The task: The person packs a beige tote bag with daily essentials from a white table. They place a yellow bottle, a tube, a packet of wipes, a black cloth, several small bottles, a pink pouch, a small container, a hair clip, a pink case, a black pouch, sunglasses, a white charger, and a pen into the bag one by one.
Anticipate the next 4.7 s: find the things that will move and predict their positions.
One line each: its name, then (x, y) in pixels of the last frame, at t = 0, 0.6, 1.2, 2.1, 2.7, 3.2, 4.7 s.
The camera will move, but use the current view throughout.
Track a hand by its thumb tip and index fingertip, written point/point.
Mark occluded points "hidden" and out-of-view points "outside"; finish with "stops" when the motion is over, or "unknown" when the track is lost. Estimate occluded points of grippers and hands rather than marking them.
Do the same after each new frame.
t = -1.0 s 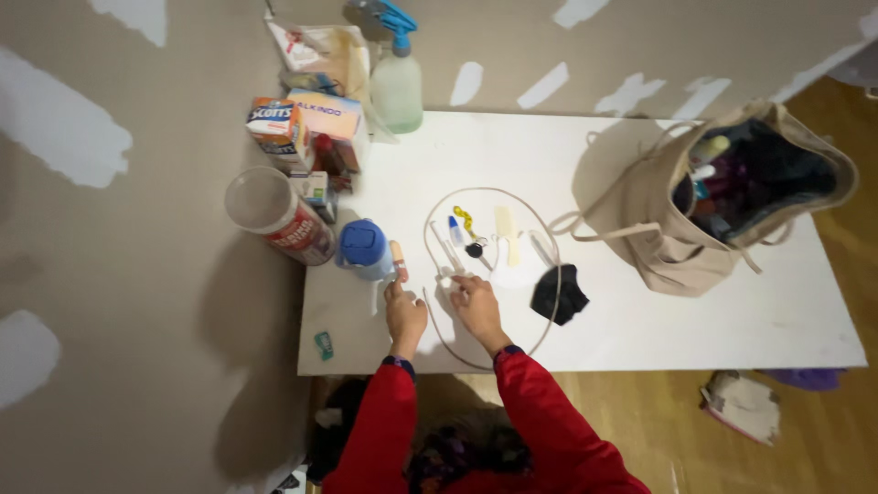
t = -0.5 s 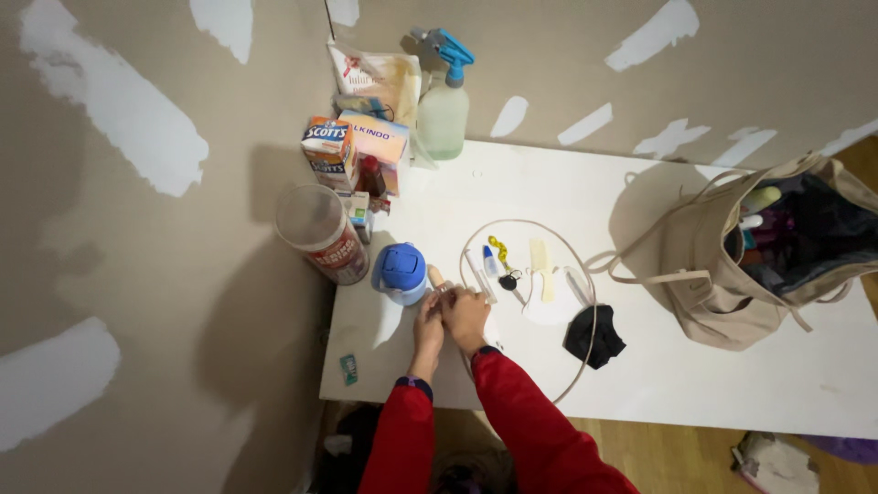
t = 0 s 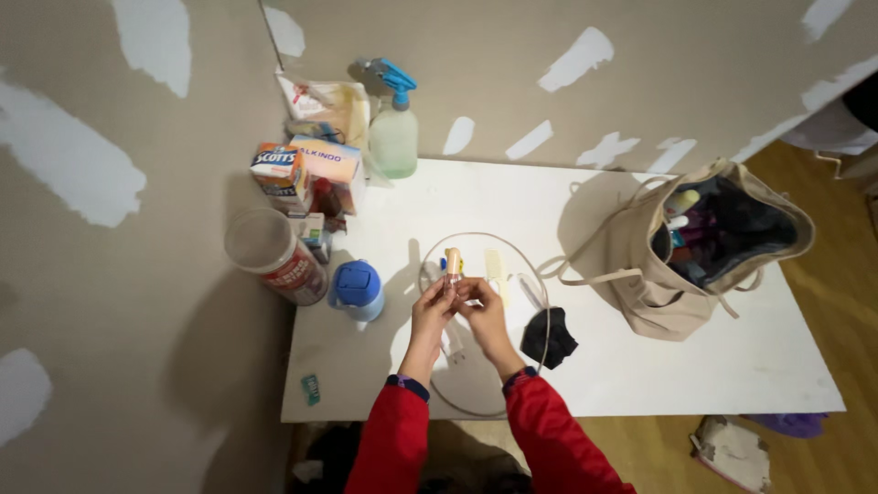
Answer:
peach concealer tube: (453, 266) (545, 266) (696, 235) (664, 234) hidden hidden hidden
slim clear pen-like tube: (440, 293) (440, 293) (440, 293) (440, 293) (440, 293) (440, 293) (694, 261)
left hand: (451, 291)/(451, 277) (539, 279)/(528, 256) (664, 271)/(659, 240) (659, 270)/(661, 235) (476, 310)/(476, 297) (432, 323)/(430, 313) (676, 290)/(669, 263)
right hand: (455, 299)/(458, 283) (573, 254)/(562, 250) (707, 231)/(712, 224) (663, 249)/(659, 225) (569, 315)/(563, 299) (452, 317)/(459, 305) (724, 247)/(724, 232)

